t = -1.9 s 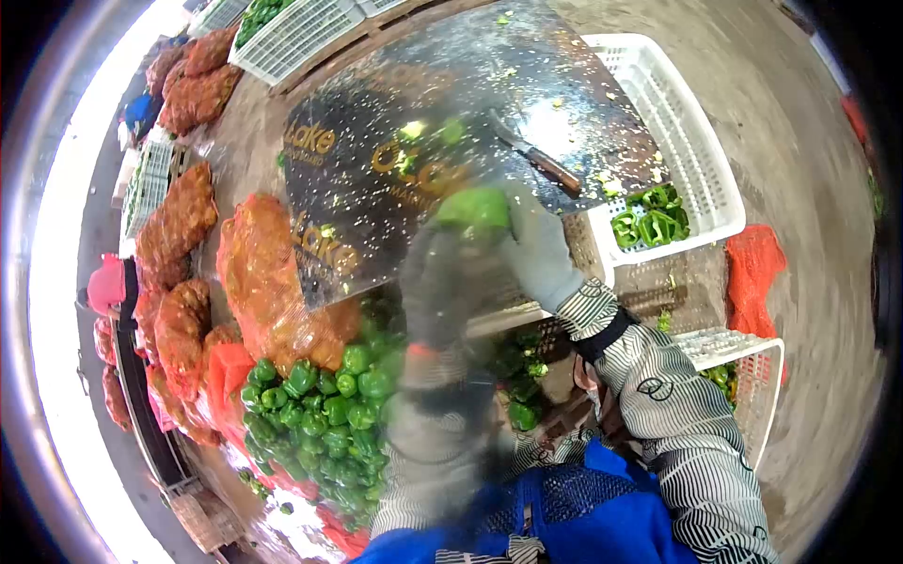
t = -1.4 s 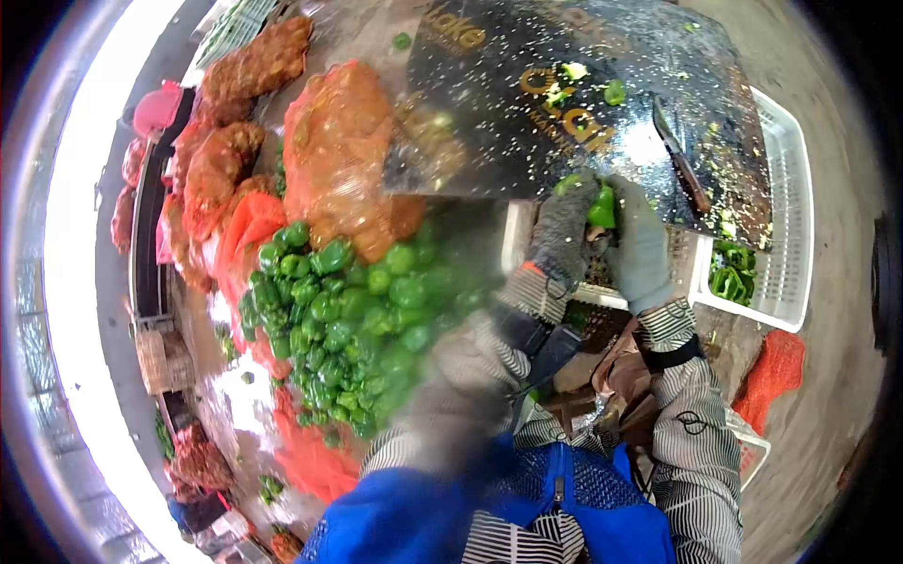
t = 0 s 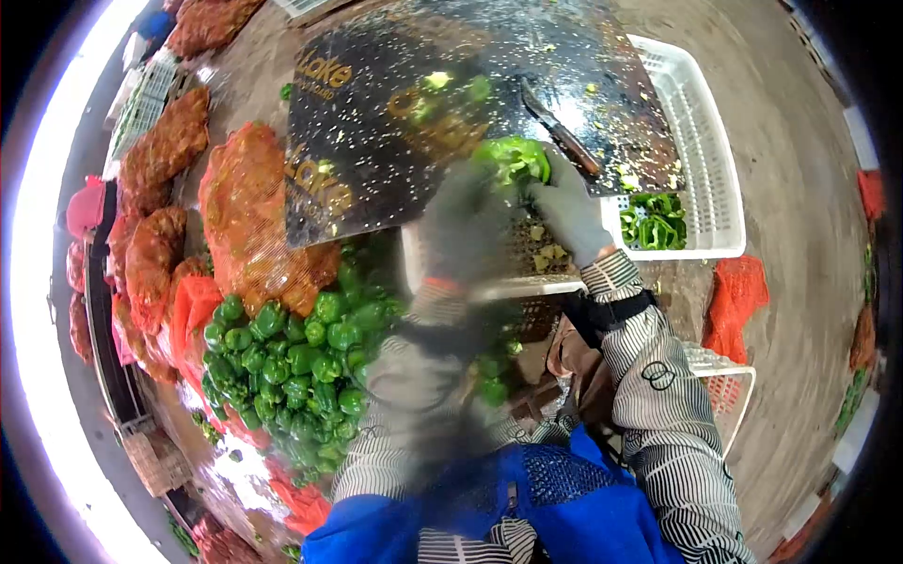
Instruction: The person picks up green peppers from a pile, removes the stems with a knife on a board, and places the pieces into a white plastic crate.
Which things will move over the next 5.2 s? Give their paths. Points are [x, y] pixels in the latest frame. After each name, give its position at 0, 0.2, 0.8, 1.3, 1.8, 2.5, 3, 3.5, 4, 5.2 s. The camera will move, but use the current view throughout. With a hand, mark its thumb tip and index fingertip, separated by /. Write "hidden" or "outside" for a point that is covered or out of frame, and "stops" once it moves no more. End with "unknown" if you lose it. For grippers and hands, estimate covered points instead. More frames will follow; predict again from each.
knife with wooden handle: [560, 131] [560, 131] [560, 131] [560, 131] [518, 172] [450, 213] [441, 216] [429, 215] [438, 225] [469, 207]
green pepper half: [514, 161] [497, 164] [718, 166] hidden hidden hidden hidden hidden hidden hidden
green bell pepper: hidden hidden hidden hidden hidden [412, 181] [411, 178] [398, 172] [420, 166] [452, 129]
left hand: [510, 193]/[493, 170] [495, 180]/[492, 160] [481, 267]/[459, 212] [328, 352]/[303, 350] [327, 335]/[310, 334] [417, 195]/[382, 164] [407, 193]/[372, 172] [398, 188]/[365, 178] [386, 158]/[369, 158] [352, 311]/[314, 287]
right hand: [527, 179]/[529, 147] [514, 196]/[525, 148] [690, 172]/[699, 161] [557, 143]/[562, 121] [545, 205]/[543, 178] [451, 226]/[462, 206] [440, 233]/[451, 209] [426, 229]/[438, 209] [445, 258]/[453, 248] [465, 244]/[476, 235]

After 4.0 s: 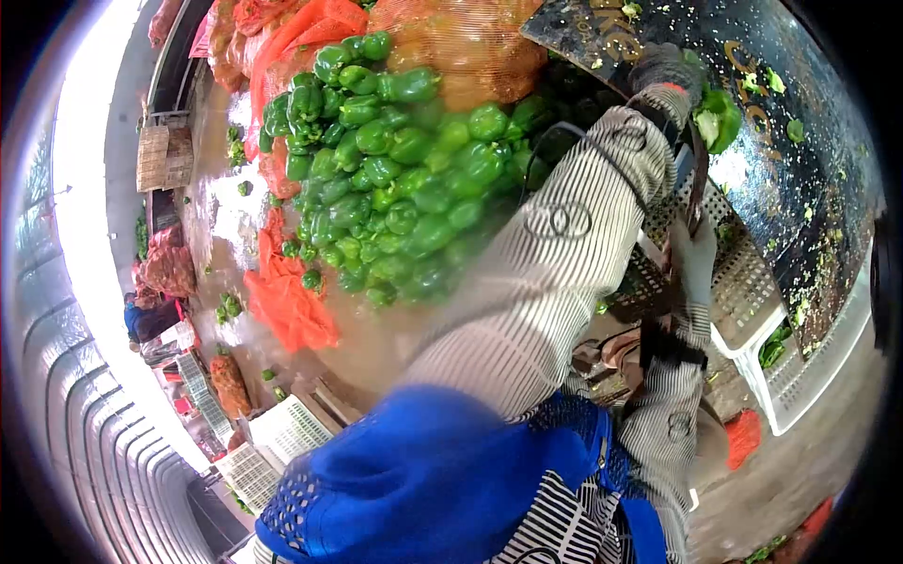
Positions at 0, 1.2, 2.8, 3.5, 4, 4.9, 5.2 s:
knife with wooden handle: [697, 183] [737, 207] [715, 167] [725, 169] [754, 187] [724, 190] [717, 191]
green bell pepper: [717, 120] [765, 135] stops
green bell pepper: hidden [540, 137] [712, 91] [739, 70] stops
green bell pepper: hidden hidden hidden [587, 170] [705, 97] [697, 94] [685, 82]
left hand: [712, 86]/[688, 63] [543, 158]/[524, 100] [709, 32]/[706, 22] [597, 188]/[591, 149] [723, 139]/[707, 71] [710, 112]/[682, 56] [712, 53]/[695, 35]
right hand: [676, 213]/[683, 210] [709, 229]/[712, 227] [691, 180]/[691, 181] [701, 191]/[701, 196] [727, 190]/[737, 185] [687, 161]/[684, 161] [695, 206]/[701, 200]

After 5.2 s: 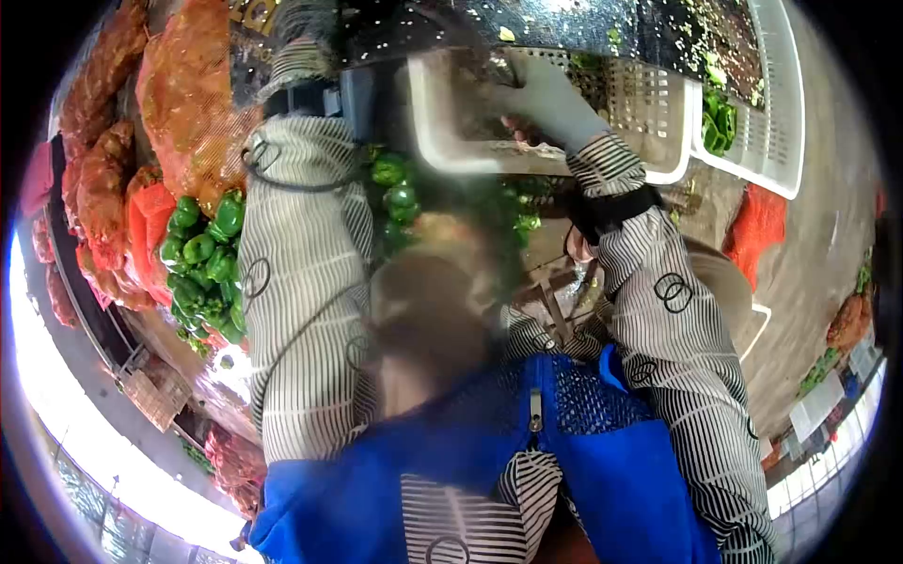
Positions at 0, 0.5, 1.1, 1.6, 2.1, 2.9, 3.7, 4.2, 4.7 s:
knife with wooden handle: [487, 56] [570, 76] [537, 48] [535, 58] [535, 54] hidden [662, 8] stops
green bell pepper: [352, 7] [322, 16] stops
green bell pepper: hidden hidden [378, 165] outside outside [479, 5] [527, 12] [598, 117] [598, 87]
left hand: outside [446, 194]/[437, 177] [407, 180]/[353, 144] [506, 30]/outside [521, 20]/outside outside outside [663, 167]/[623, 46] [590, 43]/[607, 40]
right hand: [486, 89]/[494, 73] [559, 100]/[560, 99] [545, 95]/[554, 70] [539, 72]/[553, 53] [542, 79]/[560, 56] [536, 113]/[555, 102] [621, 98]/[581, 55] [609, 161]/[595, 108] [582, 158]/[595, 118]

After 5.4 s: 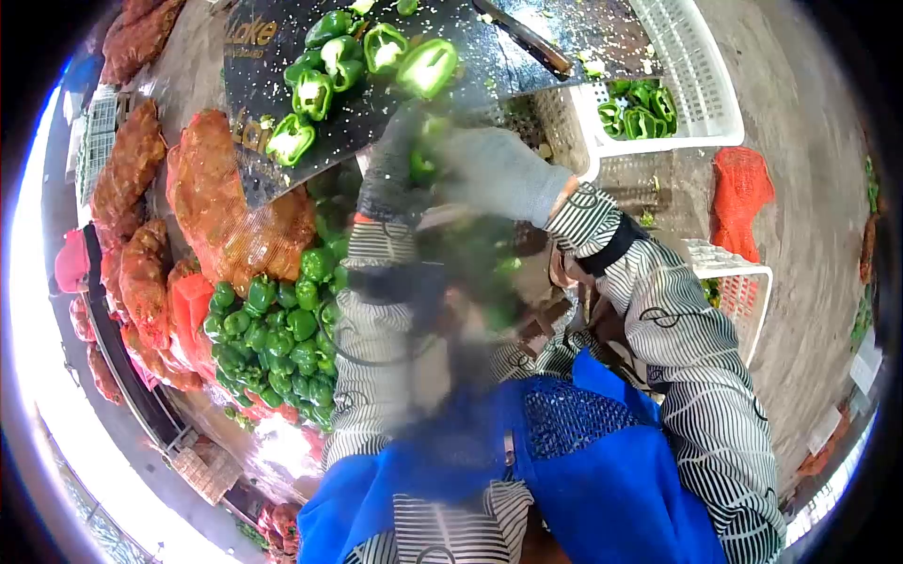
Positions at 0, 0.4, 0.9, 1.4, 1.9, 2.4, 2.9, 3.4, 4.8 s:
green bell pepper: [427, 148] [435, 173] [454, 107] [683, 81] hidden hidden hidden hidden hidden
green pepper half: [426, 68] [426, 68] [426, 68] [422, 51] [451, 50] [513, 114] [479, 149] [556, 90] [645, 77]
left hand: [451, 166]/[415, 99] [439, 147]/[444, 107] [486, 99]/[454, 49] [434, 87]/[420, 41] [491, 68]/[463, 40] [522, 140]/[509, 93] [489, 192]/[477, 148] [447, 127]/[428, 102] [502, 109]/[492, 80]
right hand: [440, 180]/[441, 151] [427, 214]/[428, 197] [466, 114]/[462, 88] [617, 57]/[621, 33] [536, 82]/[529, 53] [491, 69]/[470, 58] [423, 115]/[406, 93] [507, 33]/[478, 33] [678, 15]/[661, 10]

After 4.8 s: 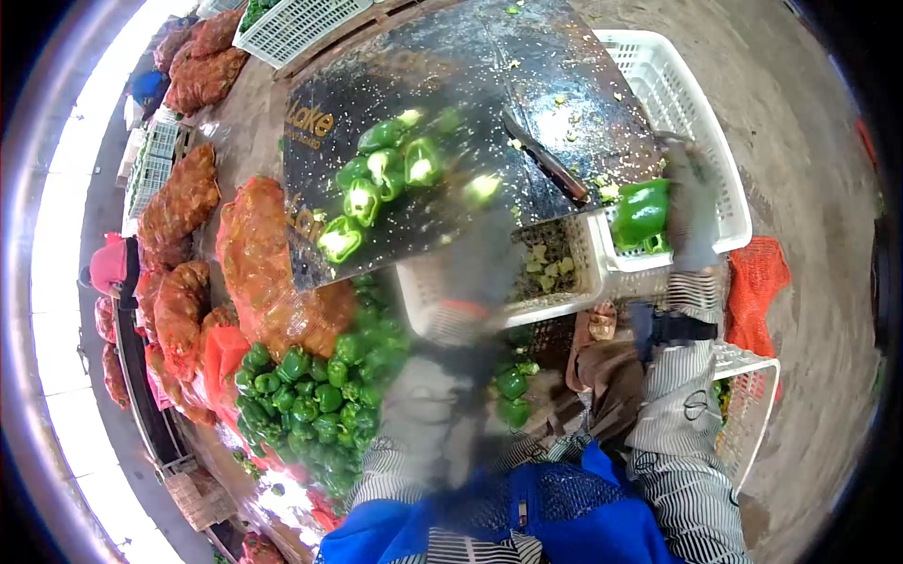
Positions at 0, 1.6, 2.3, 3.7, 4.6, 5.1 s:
green bell pepper: [422, 162] [504, 253] [620, 173] hidden hidden hidden
green bell pepper: [339, 240] [339, 240] [339, 240] [519, 270] [511, 255] [522, 272]
left hand: [520, 243]/[514, 216] [501, 296]/[507, 258] [493, 265]/[478, 236] [526, 290]/[520, 229] [524, 261]/[518, 237] [528, 300]/[535, 268]
right hand: [673, 147]/[660, 140] [474, 247]/[462, 224] [649, 135]/[638, 129] [488, 202]/[481, 192] [489, 244]/[483, 227] [501, 248]/[478, 229]

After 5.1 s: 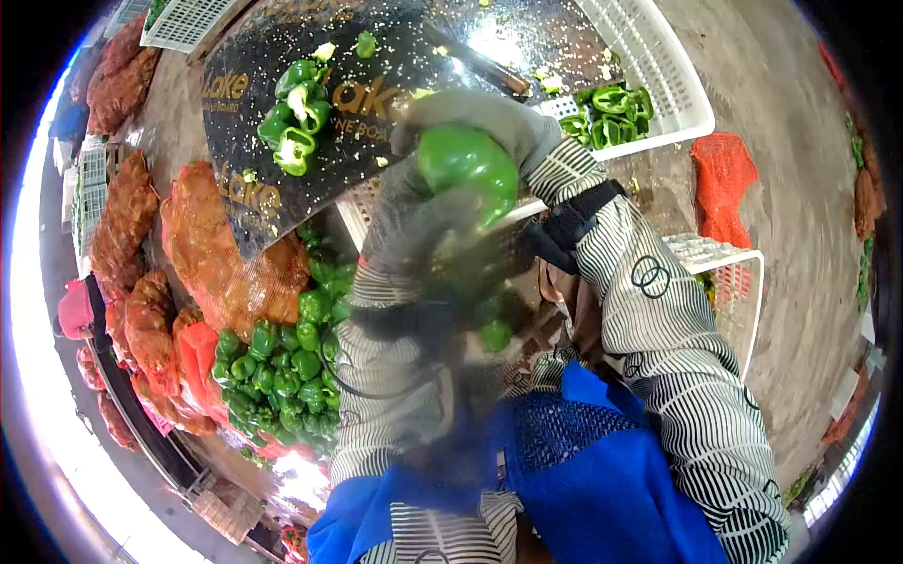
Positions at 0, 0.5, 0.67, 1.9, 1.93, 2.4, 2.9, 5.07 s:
green bell pepper: [467, 169] [460, 174] [443, 169] [485, 87] [492, 85] [432, 124] [623, 80] hidden
green pepper half: [293, 151] [293, 151] [293, 151] [293, 151] [293, 151] [293, 151] [293, 149] [609, 41]
left hand: [475, 186]/[477, 152] [458, 178]/[449, 140] [437, 170]/[430, 139] [421, 157]/[414, 143] [421, 163]/[411, 146] [460, 154]/[454, 132] [299, 146]/[263, 158] [385, 131]/[360, 113]
right hand: [433, 139]/[404, 125] [410, 120]/[383, 130] [404, 105]/[383, 132] [453, 112]/[449, 55] [457, 110]/[453, 53] [433, 59]/[414, 68] [643, 34]/[646, 26] [605, 40]/[610, 2]

